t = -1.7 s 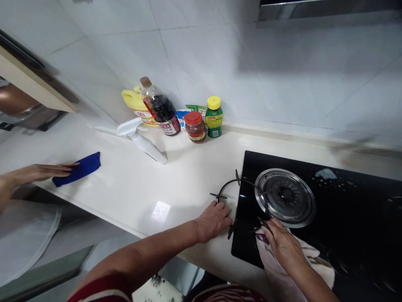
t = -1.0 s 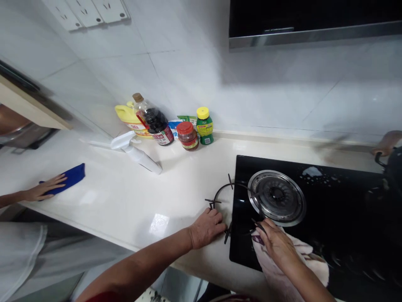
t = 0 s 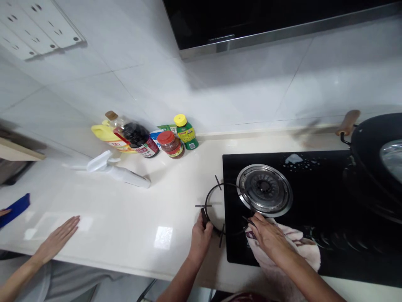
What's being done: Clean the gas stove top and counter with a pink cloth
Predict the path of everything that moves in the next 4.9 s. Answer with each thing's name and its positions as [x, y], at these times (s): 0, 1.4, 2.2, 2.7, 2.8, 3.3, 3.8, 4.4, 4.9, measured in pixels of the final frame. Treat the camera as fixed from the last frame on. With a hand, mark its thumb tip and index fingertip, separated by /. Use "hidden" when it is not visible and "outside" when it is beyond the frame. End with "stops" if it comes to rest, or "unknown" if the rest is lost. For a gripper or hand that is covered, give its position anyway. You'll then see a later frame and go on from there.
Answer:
black burner grate: [226, 210] [229, 213] [232, 210] [230, 209] [230, 209] [227, 207] [191, 200] [164, 223] outside
pink cloth: [284, 254] [285, 255] [286, 253] [286, 254] [287, 253] [276, 251] [235, 226] [208, 246] [204, 241]
left hand: [211, 222]/[210, 212] [213, 211]/[213, 214] [204, 203]/[209, 209] [199, 207]/[210, 215] [205, 218]/[213, 222] [206, 216]/[208, 220] [170, 217]/[177, 213] [153, 238]/[160, 234] outside/[155, 299]
right hand: [253, 226]/[245, 224] [250, 222]/[247, 228] [249, 219]/[245, 225] [248, 219]/[245, 224] [246, 218]/[243, 224] [256, 239]/[256, 216] [232, 227]/[224, 209] [202, 262]/[201, 244] [196, 243]/[193, 231]

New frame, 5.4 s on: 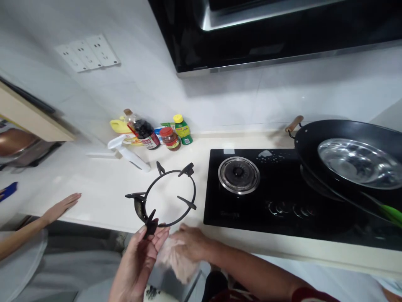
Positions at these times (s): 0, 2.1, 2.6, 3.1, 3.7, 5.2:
black burner grate: [168, 198] [206, 148] stops
pink cloth: [179, 258] [210, 168] [218, 189] [228, 216] [226, 203] [281, 156]
left hand: [150, 225]/[156, 222] [197, 161]/[198, 164] [193, 193]/[192, 188] [220, 201]/[225, 201] [203, 190]/[199, 194] [183, 184]/[182, 179]
right hand: [175, 247]/[171, 237] [223, 193]/[224, 189] unknown

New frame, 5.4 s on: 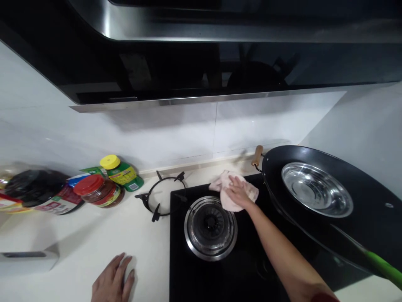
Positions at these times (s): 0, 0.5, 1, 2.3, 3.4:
pink cloth: [233, 190] [243, 212] [229, 199] [222, 194] [232, 214]
right hand: [225, 186]/[226, 184] [234, 216]/[226, 206] [220, 200]/[213, 195] [211, 195]/[207, 188] [230, 205]/[226, 196]

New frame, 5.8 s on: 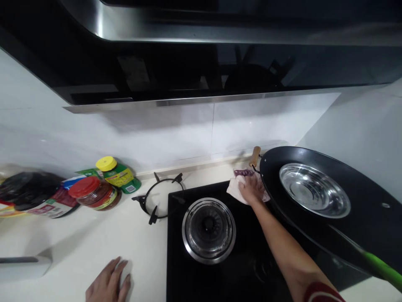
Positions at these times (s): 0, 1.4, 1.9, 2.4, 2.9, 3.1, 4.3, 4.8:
pink cloth: [246, 187] [228, 202] [204, 192] [246, 190] [237, 212] [245, 241] [250, 212] [234, 191]
right hand: [241, 183]/[245, 178] [221, 205]/[213, 192] [193, 206]/[187, 197] [239, 183]/[242, 174] [225, 216]/[222, 200] [230, 242]/[229, 223] [236, 210]/[238, 196] [224, 190]/[223, 181]

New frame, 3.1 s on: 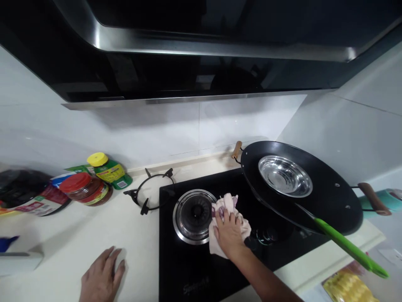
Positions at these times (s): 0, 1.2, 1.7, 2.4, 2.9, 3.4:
pink cloth: [229, 225] [234, 200] [220, 183] [207, 186] [225, 236] [238, 190]
right hand: [216, 227]/[216, 212] [221, 200]/[224, 187] [211, 183]/[210, 175] [201, 194]/[197, 180] [215, 243]/[214, 226] [231, 186]/[235, 177]

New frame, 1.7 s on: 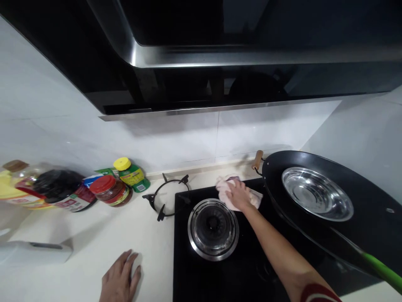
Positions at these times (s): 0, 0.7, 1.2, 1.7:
pink cloth: [237, 193] [224, 195] [243, 254] [258, 203]
right hand: [228, 192]/[227, 183] [217, 203]/[213, 188] [232, 260]/[231, 240] [250, 198]/[254, 188]

